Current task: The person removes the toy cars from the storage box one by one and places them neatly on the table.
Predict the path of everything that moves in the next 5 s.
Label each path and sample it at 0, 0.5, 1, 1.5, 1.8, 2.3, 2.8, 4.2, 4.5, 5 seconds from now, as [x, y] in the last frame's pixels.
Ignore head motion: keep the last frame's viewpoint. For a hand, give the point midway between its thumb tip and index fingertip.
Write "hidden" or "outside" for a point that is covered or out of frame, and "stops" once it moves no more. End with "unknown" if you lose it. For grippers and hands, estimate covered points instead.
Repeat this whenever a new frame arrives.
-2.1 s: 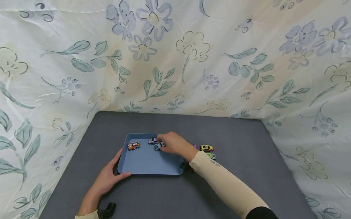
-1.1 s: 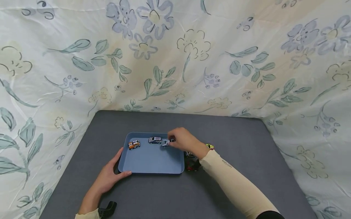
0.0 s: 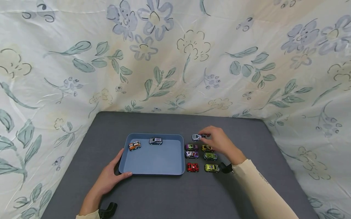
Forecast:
light blue toy car: [199, 137] [213, 141] [222, 146] stops
right hand: [200, 137] [215, 141] [224, 146] [225, 149] [226, 148] [207, 137] [183, 133] [160, 140] [158, 143] [158, 147]

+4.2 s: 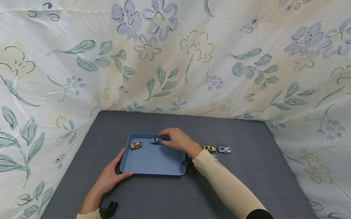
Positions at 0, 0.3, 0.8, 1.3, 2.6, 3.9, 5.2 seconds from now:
silver and purple toy car: [156, 141] [157, 141] [159, 143] [163, 147] [177, 146] [208, 148] [225, 156]
right hand: [161, 140] [160, 143] [159, 147] [163, 145] [177, 148] [208, 150] [227, 157]

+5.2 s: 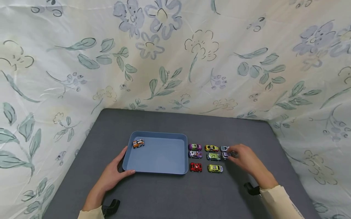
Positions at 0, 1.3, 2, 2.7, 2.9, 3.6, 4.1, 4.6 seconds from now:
right hand: [229, 157] [230, 160] [228, 154] [206, 144] [200, 141] [180, 132] [162, 130] [151, 138]

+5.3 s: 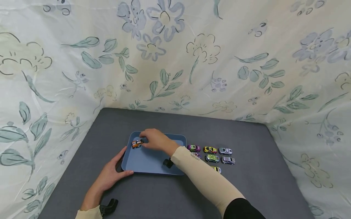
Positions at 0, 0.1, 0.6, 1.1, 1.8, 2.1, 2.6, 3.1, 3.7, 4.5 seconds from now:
orange and white toy car: [138, 144] [138, 144] [140, 144] [145, 145] [156, 145] [163, 146] [172, 148] [183, 151] [196, 153] [211, 161]
right hand: [141, 142] [140, 143] [140, 143] [146, 144] [157, 145] [164, 147] [174, 149] [185, 152] [198, 154] [214, 162]

